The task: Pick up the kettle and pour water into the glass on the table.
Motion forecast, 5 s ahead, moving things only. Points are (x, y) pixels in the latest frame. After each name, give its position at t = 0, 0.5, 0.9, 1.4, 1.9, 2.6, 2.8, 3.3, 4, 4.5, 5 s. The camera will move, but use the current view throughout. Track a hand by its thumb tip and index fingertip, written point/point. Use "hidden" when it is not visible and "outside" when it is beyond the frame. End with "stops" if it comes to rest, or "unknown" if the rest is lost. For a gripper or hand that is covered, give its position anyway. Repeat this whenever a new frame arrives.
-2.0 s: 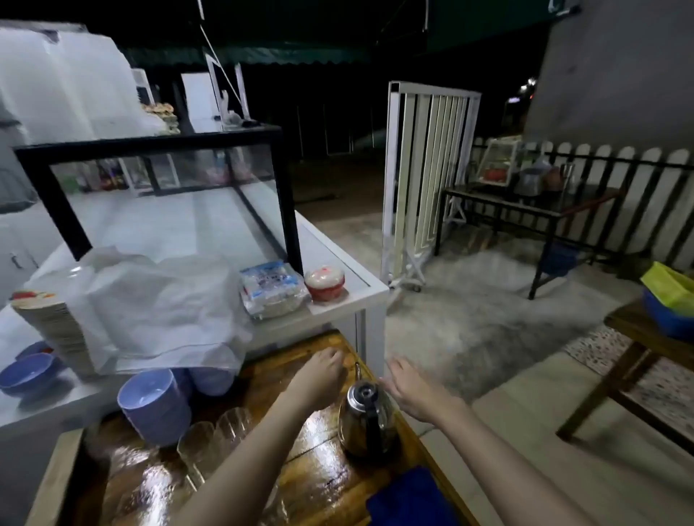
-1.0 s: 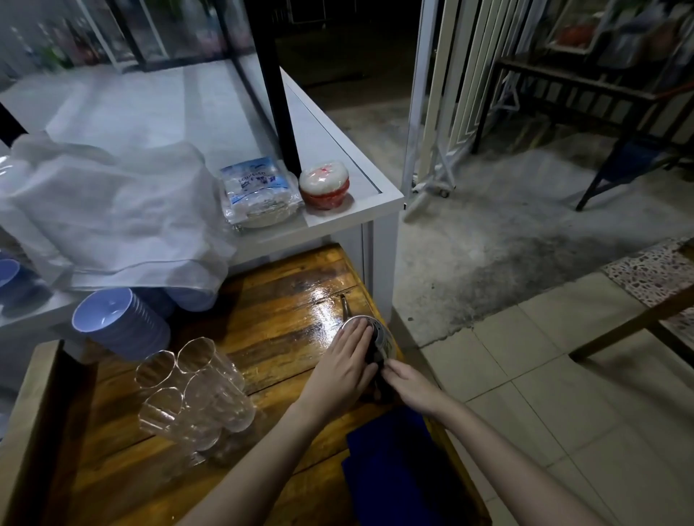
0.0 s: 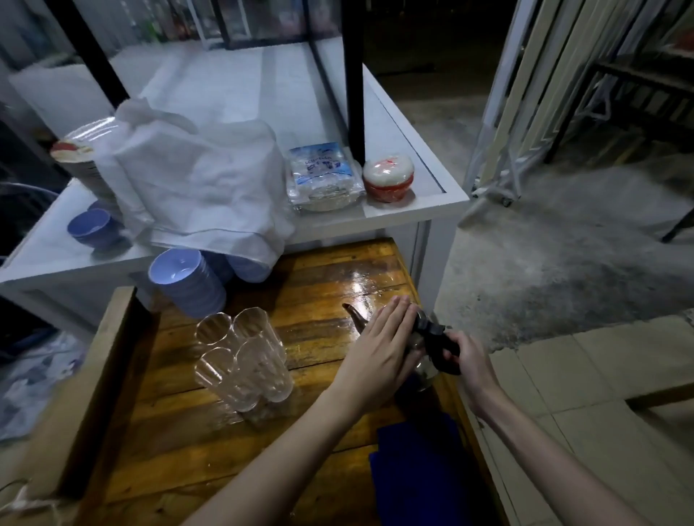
stainless steel kettle with black handle: (414, 351) (365, 349) (357, 346) (363, 331) (369, 327) (370, 323) (370, 322) (369, 321) (370, 316) (369, 339) (336, 324)
left hand: (422, 348)/(414, 301) (340, 355)/(323, 302) (318, 360)/(292, 309) (316, 355)/(286, 303) (320, 348)/(291, 298) (319, 344)/(291, 297) (318, 343)/(289, 297) (318, 342)/(289, 296) (318, 336)/(290, 290) (324, 341)/(309, 295) (278, 336)/(259, 289)
right hand: (448, 331)/(434, 344) (372, 307)/(367, 330) (344, 304)/(349, 331) (339, 286)/(358, 315) (342, 282)/(358, 310) (337, 281)/(347, 309) (337, 280)/(344, 305) (336, 277)/(342, 304) (340, 269)/(346, 296) (365, 292)/(360, 320) (320, 277)/(321, 305)

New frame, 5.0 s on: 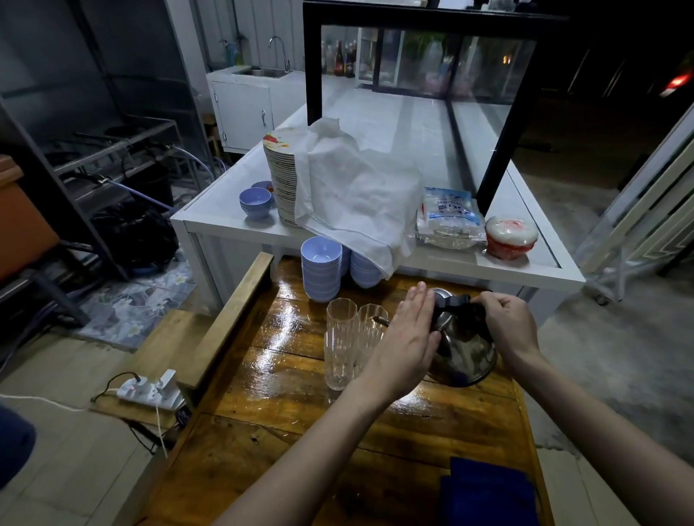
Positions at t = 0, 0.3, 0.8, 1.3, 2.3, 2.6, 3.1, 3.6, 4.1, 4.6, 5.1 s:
stainless steel kettle with black handle: (458, 342) (443, 336) (444, 346) (448, 339) (444, 335) (443, 338) (440, 336) (439, 334) (439, 337) (453, 347) (457, 316)
left hand: (437, 328)/(430, 288) (419, 328)/(410, 286) (416, 340)/(406, 294) (420, 334)/(408, 287) (415, 334)/(402, 288) (414, 333)/(399, 289) (413, 333)/(397, 288) (411, 333)/(393, 287) (410, 333)/(398, 288) (443, 325)/(440, 286) (433, 309)/(423, 271)
right hand: (476, 295)/(468, 318) (457, 288)/(453, 312) (455, 293)/(459, 320) (461, 285)/(466, 312) (446, 281)/(445, 304) (443, 281)/(442, 304) (438, 277)/(445, 305) (434, 274)/(438, 300) (444, 281)/(443, 308) (484, 307)/(475, 324) (471, 271)/(475, 293)

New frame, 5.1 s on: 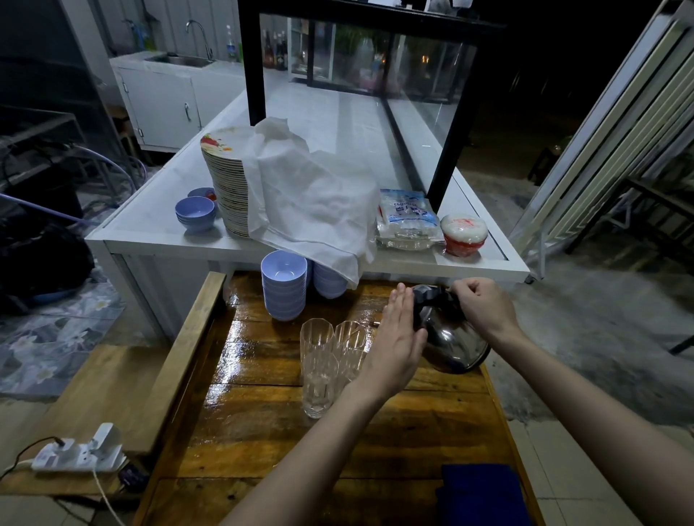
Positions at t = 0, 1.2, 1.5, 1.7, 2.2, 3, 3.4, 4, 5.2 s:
stainless steel kettle with black handle: (448, 332) (437, 315) (436, 311) (437, 310) (435, 308) (430, 309) (432, 309) (434, 328) (378, 302)
left hand: (422, 327)/(407, 287) (414, 319)/(390, 282) (413, 318)/(386, 281) (414, 318)/(387, 280) (412, 317)/(385, 281) (407, 320)/(381, 284) (409, 322)/(381, 284) (406, 315)/(395, 276) (353, 318)/(325, 282)
right hand: (455, 283)/(464, 307) (424, 270)/(429, 287) (421, 267)/(431, 285) (422, 265)/(433, 283) (418, 263)/(427, 279) (412, 264)/(424, 280) (412, 265)/(426, 281) (439, 275)/(442, 299) (358, 256)/(372, 273)

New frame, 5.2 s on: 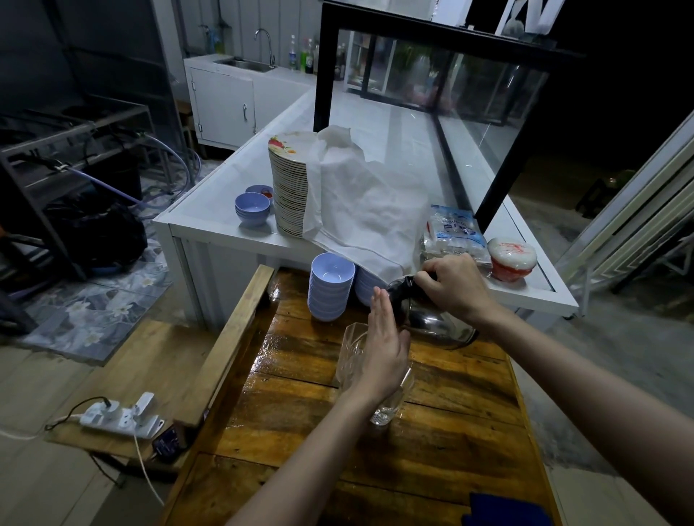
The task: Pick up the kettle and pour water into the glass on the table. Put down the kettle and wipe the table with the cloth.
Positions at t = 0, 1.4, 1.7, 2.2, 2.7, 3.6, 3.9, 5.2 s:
stainless steel kettle with black handle: (433, 316) (413, 296) (412, 294) (411, 296) (440, 323) (467, 385) (471, 392) (469, 384)
blue cloth: (506, 512) (506, 512) (506, 512) (506, 512) (506, 512) (506, 512) (506, 512) outside
left hand: (405, 328)/(382, 289) (392, 322)/(362, 286) (393, 323)/(361, 286) (393, 326)/(361, 288) (423, 313)/(411, 276) (479, 371)/(483, 340) (490, 383)/(499, 354) (231, 498)/(226, 459)
right hand: (418, 268)/(428, 286) (392, 263)/(410, 276) (389, 263)/(410, 275) (389, 264)/(409, 278) (451, 272)/(452, 298) (510, 368)/(496, 377) (519, 384)/(509, 389) outside/(403, 486)

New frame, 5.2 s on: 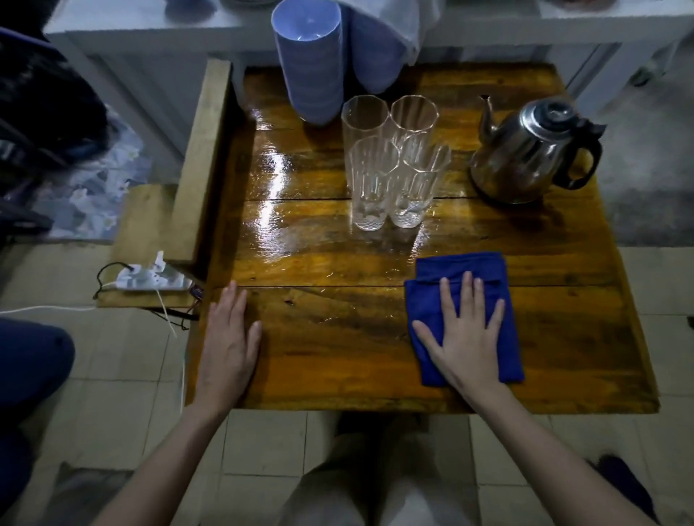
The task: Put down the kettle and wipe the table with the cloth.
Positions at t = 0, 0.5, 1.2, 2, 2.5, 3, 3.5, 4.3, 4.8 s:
blue cloth: (463, 318) (462, 324) (348, 286) (325, 301) (256, 248) (267, 195) (291, 289) (261, 270) (262, 179)
left hand: (258, 319)/(242, 288) (251, 305)/(229, 279) (250, 306)/(229, 277) (239, 306)/(227, 278) (237, 305)/(225, 278) (238, 305)/(226, 279) (239, 303)/(227, 277) (234, 304)/(221, 278) (237, 305)/(227, 278)
right hand: (414, 321)/(443, 281) (448, 336)/(444, 296) (325, 295)/(341, 256) (329, 336)/(310, 298) (244, 272)/(237, 241) (256, 197)/(249, 182) (295, 313)/(277, 292) (262, 305)/(243, 280) (249, 189)/(245, 169)

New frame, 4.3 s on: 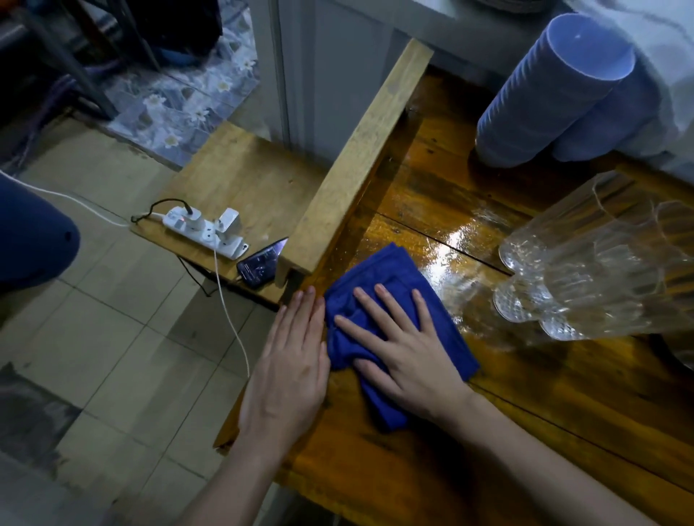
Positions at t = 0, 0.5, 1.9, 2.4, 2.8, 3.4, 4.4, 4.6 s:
blue cloth: (395, 331) (419, 206) (409, 298) (405, 220) (402, 301) (572, 455) (502, 446) (551, 469)
left hand: (322, 341)/(317, 299) (324, 342)/(323, 301) (322, 342)/(320, 301) (324, 344)/(323, 303) (325, 344)/(324, 301) (326, 344)/(322, 302) (444, 405)/(446, 354) (478, 419)/(480, 366)
right hand: (355, 358)/(341, 314) (385, 204)/(386, 178) (365, 300)/(388, 250) (377, 215)/(390, 187) (376, 320)/(383, 277) (543, 457)/(560, 415) (475, 462)/(492, 410) (523, 481)/(542, 431)

